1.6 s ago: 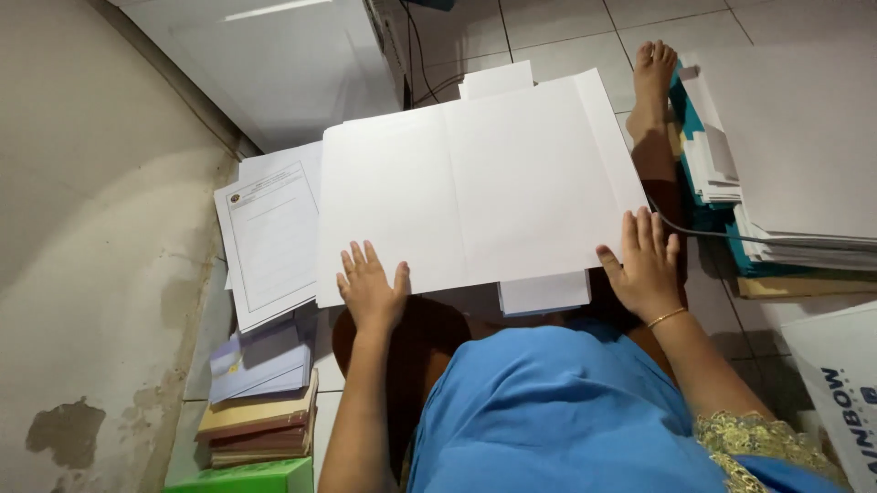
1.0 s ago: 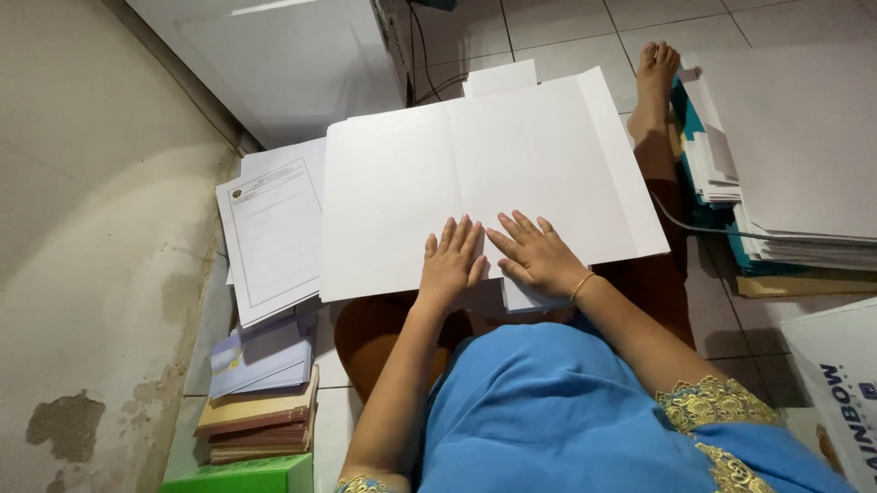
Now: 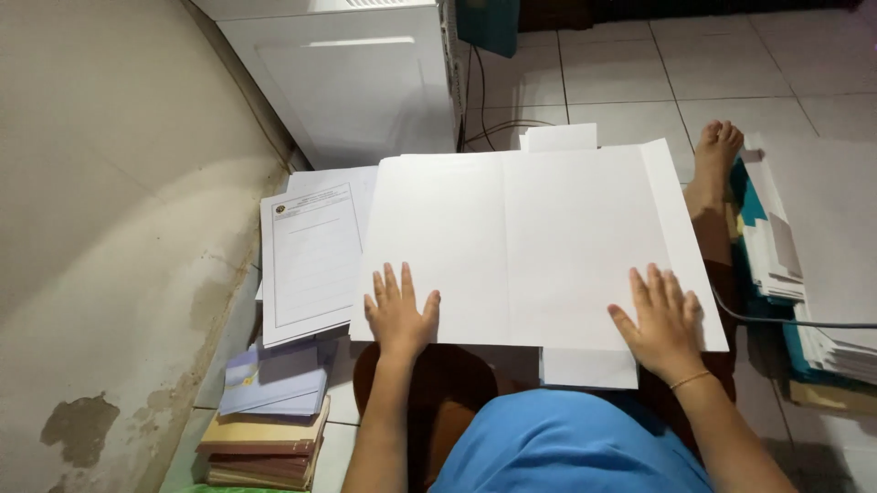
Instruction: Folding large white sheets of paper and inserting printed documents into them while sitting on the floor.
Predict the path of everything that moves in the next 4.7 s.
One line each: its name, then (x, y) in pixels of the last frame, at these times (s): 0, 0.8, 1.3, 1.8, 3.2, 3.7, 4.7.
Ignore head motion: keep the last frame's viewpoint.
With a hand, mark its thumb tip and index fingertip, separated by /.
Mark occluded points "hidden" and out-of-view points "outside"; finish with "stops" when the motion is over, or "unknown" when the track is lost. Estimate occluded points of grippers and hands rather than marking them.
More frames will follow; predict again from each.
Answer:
white paper folder with printed cover and flaps: (311, 263) (311, 263) (308, 264) (250, 231) (595, 241) (518, 243) (513, 250)
left hand: (437, 292)/(404, 269) (299, 307)/(269, 301) (283, 335)/(255, 336) (208, 317)/(187, 309) (537, 347)/(527, 317) (503, 332)/(504, 328) (564, 283)/(533, 245)
right hand: (613, 308)/(633, 275) (388, 312)/(387, 278) (314, 304)/(318, 281) (319, 280)/(315, 257) (676, 326)/(690, 319) (659, 335)/(707, 291) (706, 322)/(715, 294)

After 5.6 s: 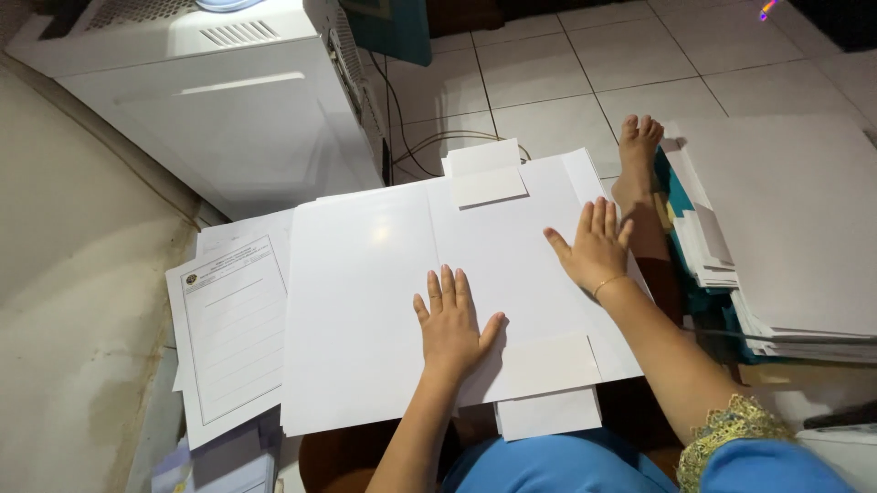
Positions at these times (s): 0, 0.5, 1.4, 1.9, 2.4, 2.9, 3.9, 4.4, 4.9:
left hand: (504, 311)/(460, 274) (502, 309)/(457, 274) (501, 308)/(447, 272) (485, 296)/(449, 273) (492, 305)/(451, 273) (494, 309)/(452, 277) (487, 300)/(452, 270) (485, 300)/(453, 271) (486, 309)/(453, 278)
right hand: (547, 225)/(589, 206) (543, 214)/(577, 190) (596, 365)/(588, 390) (484, 406)/(478, 357) (575, 339)/(601, 294) (533, 195)/(558, 169) (484, 386)/(489, 336) (564, 319)/(583, 282) (532, 193)/(558, 169)

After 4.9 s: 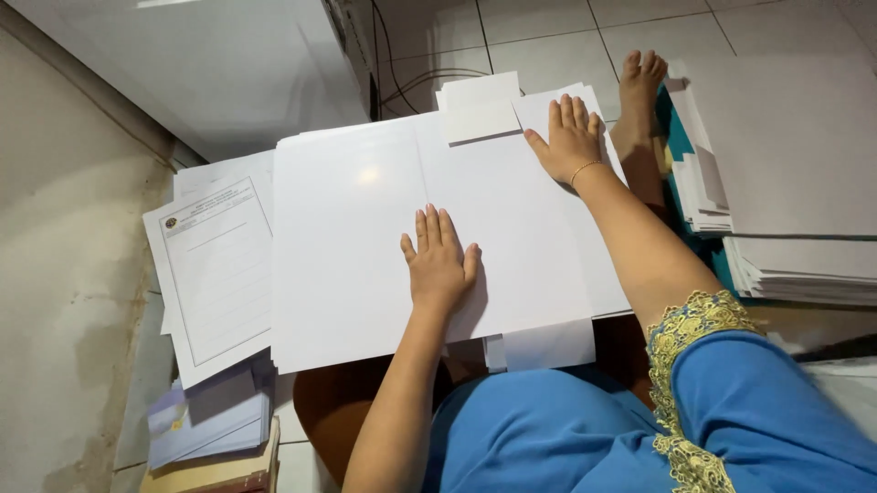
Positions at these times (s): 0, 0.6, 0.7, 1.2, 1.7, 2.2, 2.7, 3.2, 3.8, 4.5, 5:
white paper folder with printed cover and flaps: (441, 230) (448, 232) (449, 232) (455, 234) (452, 230) (442, 231) (446, 232) (453, 238) (450, 237) (446, 232) (458, 242)
left hand: (476, 245)/(443, 215) (473, 244)/(441, 214) (474, 242)/(441, 211) (476, 241)/(442, 210) (478, 242)/(445, 211) (477, 242)/(445, 212) (477, 242)/(445, 212) (477, 243)/(445, 211) (479, 244)/(447, 213) (481, 238)/(446, 210) (493, 241)/(447, 211)
right hand: (527, 128)/(556, 104) (558, 244)/(593, 208) (550, 272)/(584, 232) (472, 323)/(478, 273) (557, 262)/(594, 225) (525, 122)/(554, 95) (560, 232)/(593, 194) (471, 329)/(481, 279) (550, 200)/(579, 165) (555, 199)/(580, 164) (486, 333)/(488, 285)

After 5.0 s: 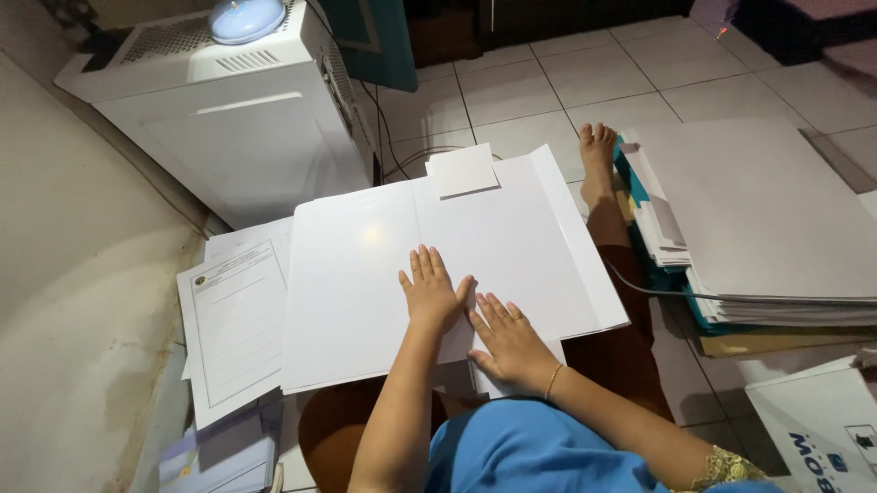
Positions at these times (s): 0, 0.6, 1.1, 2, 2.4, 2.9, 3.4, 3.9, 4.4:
left hand: (472, 274)/(433, 252) (478, 264)/(446, 238) (493, 190)/(462, 169) (450, 234)/(417, 214) (480, 347)/(439, 313) (458, 220)/(419, 203) (541, 186)/(504, 160) (459, 207)/(425, 185) (486, 346)/(441, 312)
right hand: (469, 354)/(470, 312) (516, 368)/(528, 297) (516, 372)/(524, 305) (522, 366)/(526, 302) (524, 364)/(529, 301) (540, 370)/(528, 305) (539, 346)/(525, 309) (552, 344)/(525, 306) (556, 343)/(529, 303)

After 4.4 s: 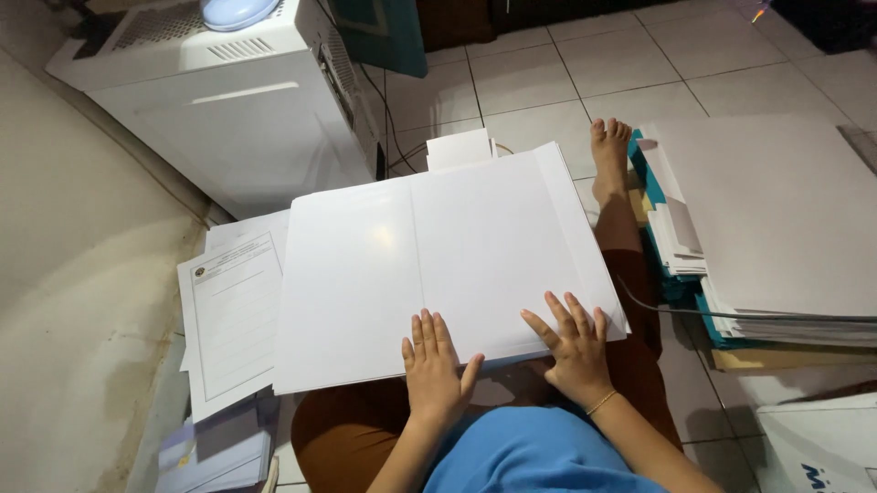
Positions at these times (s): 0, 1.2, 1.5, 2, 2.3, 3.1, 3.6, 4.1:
left hand: (480, 354)/(435, 317) (528, 192)/(502, 156) (456, 194)/(424, 169) (480, 316)/(438, 285) (478, 361)/(430, 323) (490, 176)/(447, 161) (451, 203)/(416, 182) (449, 330)/(410, 298)
right hand: (553, 352)/(525, 313) (545, 361)/(522, 322) (540, 360)/(519, 317) (533, 351)/(524, 314) (542, 354)/(523, 313) (529, 364)/(523, 322) (549, 360)/(520, 318) (515, 375)/(515, 309)

